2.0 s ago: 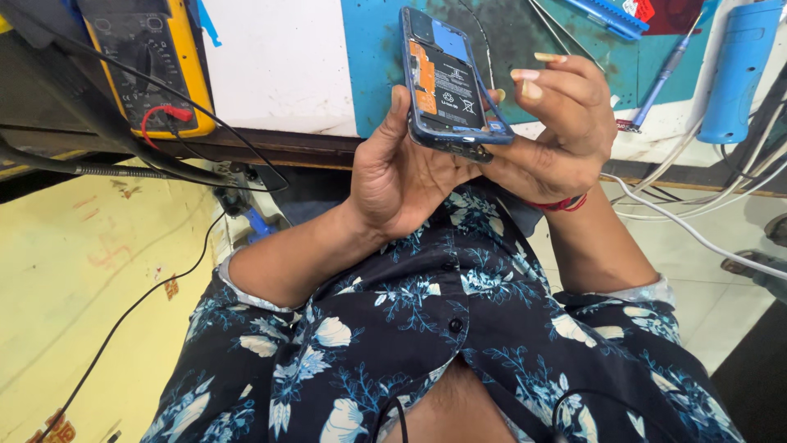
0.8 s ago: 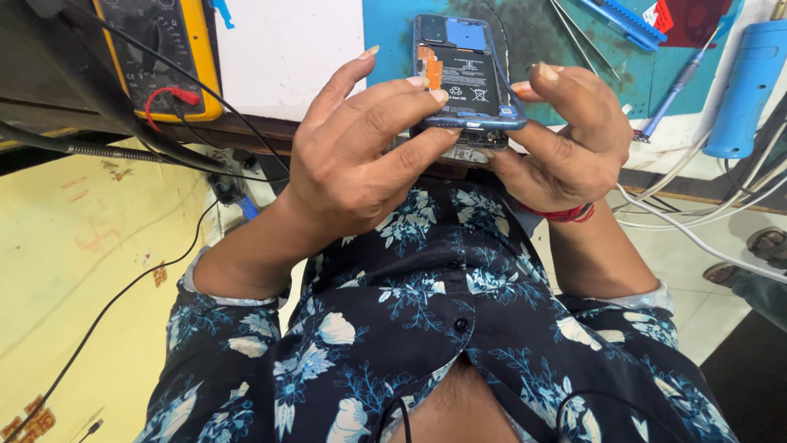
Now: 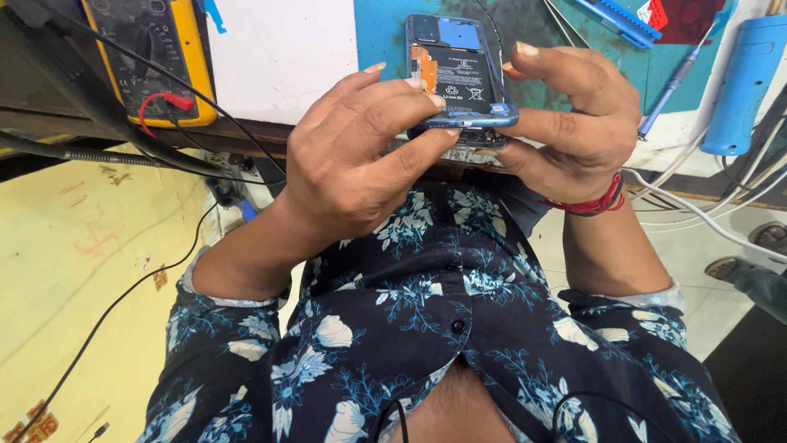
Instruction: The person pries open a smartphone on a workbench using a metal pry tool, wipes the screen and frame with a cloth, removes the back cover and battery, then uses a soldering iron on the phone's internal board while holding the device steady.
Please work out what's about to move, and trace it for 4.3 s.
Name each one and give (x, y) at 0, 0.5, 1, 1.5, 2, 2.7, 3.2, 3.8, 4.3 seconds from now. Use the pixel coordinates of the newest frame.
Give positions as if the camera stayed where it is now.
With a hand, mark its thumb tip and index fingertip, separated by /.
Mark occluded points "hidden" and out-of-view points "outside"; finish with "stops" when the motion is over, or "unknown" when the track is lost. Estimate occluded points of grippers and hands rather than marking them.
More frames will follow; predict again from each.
left hand: (424, 149)/(447, 127) (434, 151)/(450, 124) (430, 150)/(452, 123) (434, 141)/(453, 119) (432, 145)/(454, 121) (426, 142)/(458, 120) (430, 136)/(460, 114) (437, 145)/(464, 119) (443, 147)/(468, 130)
right hand: (491, 146)/(501, 112) (490, 151)/(500, 122) (491, 143)/(501, 130) (496, 144)/(508, 119) (495, 146)/(507, 123) (499, 136)/(505, 116) (492, 129)/(517, 94) (489, 138)/(531, 109) (501, 149)/(519, 103)

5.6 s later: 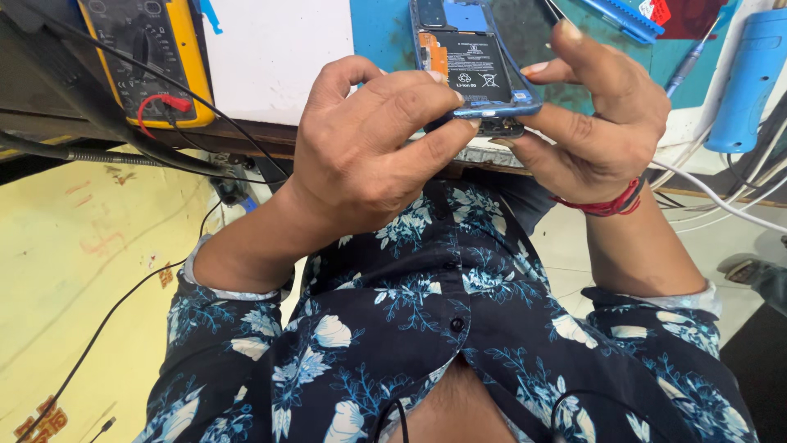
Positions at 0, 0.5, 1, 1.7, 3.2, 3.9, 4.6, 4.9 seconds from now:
blue smartphone with exposed battery: (467, 59) (469, 60) (468, 61) (470, 59) (473, 60) (475, 64) (478, 73) (474, 83)
left hand: (441, 138)/(467, 119) (440, 139)/(469, 120) (441, 140)/(467, 121) (438, 139)/(467, 119) (429, 135)/(465, 116) (435, 136)/(468, 120) (439, 153)/(471, 138) (453, 160)/(460, 147)
right hand: (511, 134)/(520, 98) (510, 141)/(520, 102) (508, 138)/(520, 106) (504, 141)/(517, 115) (502, 145)/(520, 112) (497, 140)/(512, 119) (484, 148)/(532, 154) (497, 151)/(518, 140)

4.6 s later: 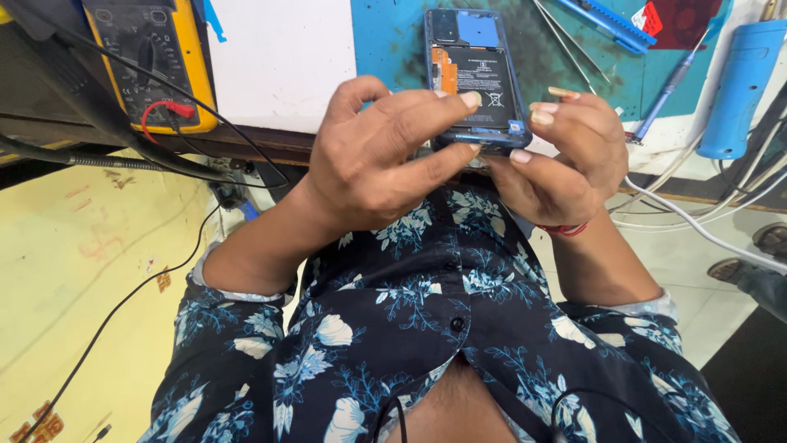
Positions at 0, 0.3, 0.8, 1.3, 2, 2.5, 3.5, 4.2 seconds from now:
blue smartphone with exposed battery: (473, 78) (470, 87) (470, 90) (493, 93) (512, 55) (513, 50) (500, 100) (475, 67)
left hand: (437, 155)/(468, 140) (451, 162)/(458, 150) (447, 152)/(476, 136) (455, 114)/(480, 82) (443, 62)/(456, 9) (437, 60)/(446, 13) (440, 95)/(461, 58) (430, 68)/(442, 18)
right hand: (481, 150)/(527, 155) (493, 153)/(514, 142) (497, 149)/(511, 142) (517, 113)/(543, 79) (521, 60)/(548, 20) (505, 66)/(508, 42) (533, 110)/(557, 87) (521, 94)/(526, 66)

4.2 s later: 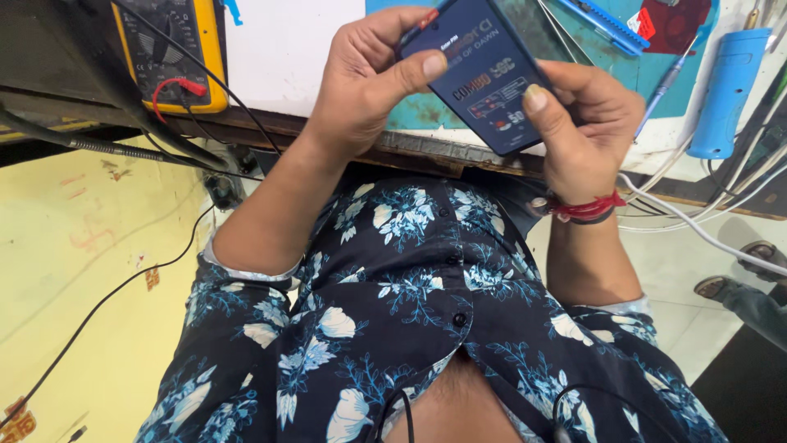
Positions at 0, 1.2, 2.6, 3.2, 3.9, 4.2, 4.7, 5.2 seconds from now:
blue smartphone with exposed battery: (482, 69) (492, 98) (458, 76) (437, 79) (512, 58) (503, 53) (562, 47) (669, 27)
left hand: (440, 67)/(453, 20) (476, 109)/(495, 73) (431, 62)/(435, 41) (415, 82)/(420, 48) (471, 92)/(483, 53) (465, 101)/(472, 56) (458, 92)/(459, 30) (449, 71)/outside
right hand: (524, 97)/(529, 71) (497, 124)/(495, 106) (479, 129)/(483, 107) (470, 137)/(487, 99) (493, 103)/(493, 82) (489, 93)/(487, 71) (556, 61)/(562, 41) (638, 57)/(666, 23)

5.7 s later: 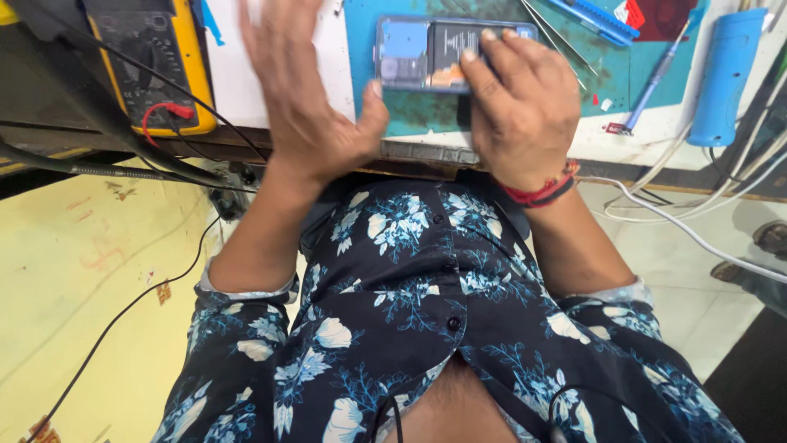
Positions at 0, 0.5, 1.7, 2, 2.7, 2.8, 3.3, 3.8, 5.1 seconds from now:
blue smartphone with exposed battery: (455, 57) (449, 59) (452, 59) (449, 60) (438, 61) (434, 59) (424, 52) (423, 54) (418, 51)
blue utility knife: (594, 18) outside (481, 42) (485, 40) (586, 91) (596, 108) (548, 140) (526, 155) (612, 61)
left hand: (371, 82)/outside (426, 103)/(416, 8) (406, 108)/(366, 12) (405, 107)/(378, 16) (424, 142)/(478, 60) (436, 134)/(489, 46) (455, 110)/(452, 17) (440, 117)/(443, 38) (437, 120)/(445, 32)
right hand: (485, 90)/(473, 56) (600, 28)/(604, 3) (494, 70)/(503, 26) (493, 54)/(498, 34) (571, 90)/(606, 50) (569, 89)/(587, 71) (504, 102)/(510, 87) (487, 109)/(494, 101) (547, 62)/(544, 60)

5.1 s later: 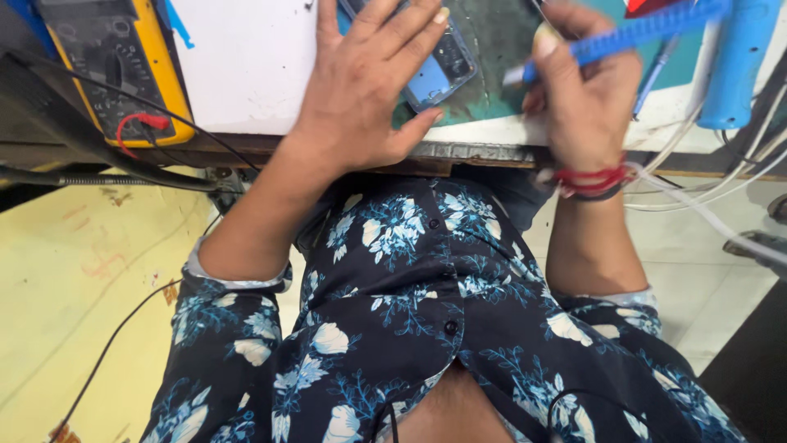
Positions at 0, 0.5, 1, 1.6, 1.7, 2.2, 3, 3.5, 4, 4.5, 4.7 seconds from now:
blue smartphone with exposed battery: (408, 39) (384, 48) (378, 67) stops
blue cylindrical electric tool with metal tip: (738, 59) (737, 47) (569, 148) (524, 153) (522, 152) (522, 155) (515, 169) (516, 171) (517, 173) stops
left hand: (432, 112)/(436, 17) (428, 118)/(416, 10) (455, 119)/(449, 61) (455, 112)/(461, 58) (456, 111)/(462, 58) (457, 112)/(463, 59) (453, 111)/(466, 67) (454, 111)/(467, 65) (454, 112)/(467, 66) (436, 116)/(466, 74) (434, 119)/(467, 76)
right hand: (547, 45)/(545, 41) (707, 74)/(764, 31) (558, 145)/(588, 116) (500, 153)/(536, 131) (500, 152)/(536, 130) (500, 156)/(537, 134) (496, 168)/(531, 151) (497, 168)/(530, 148) (498, 171)/(529, 153) stops

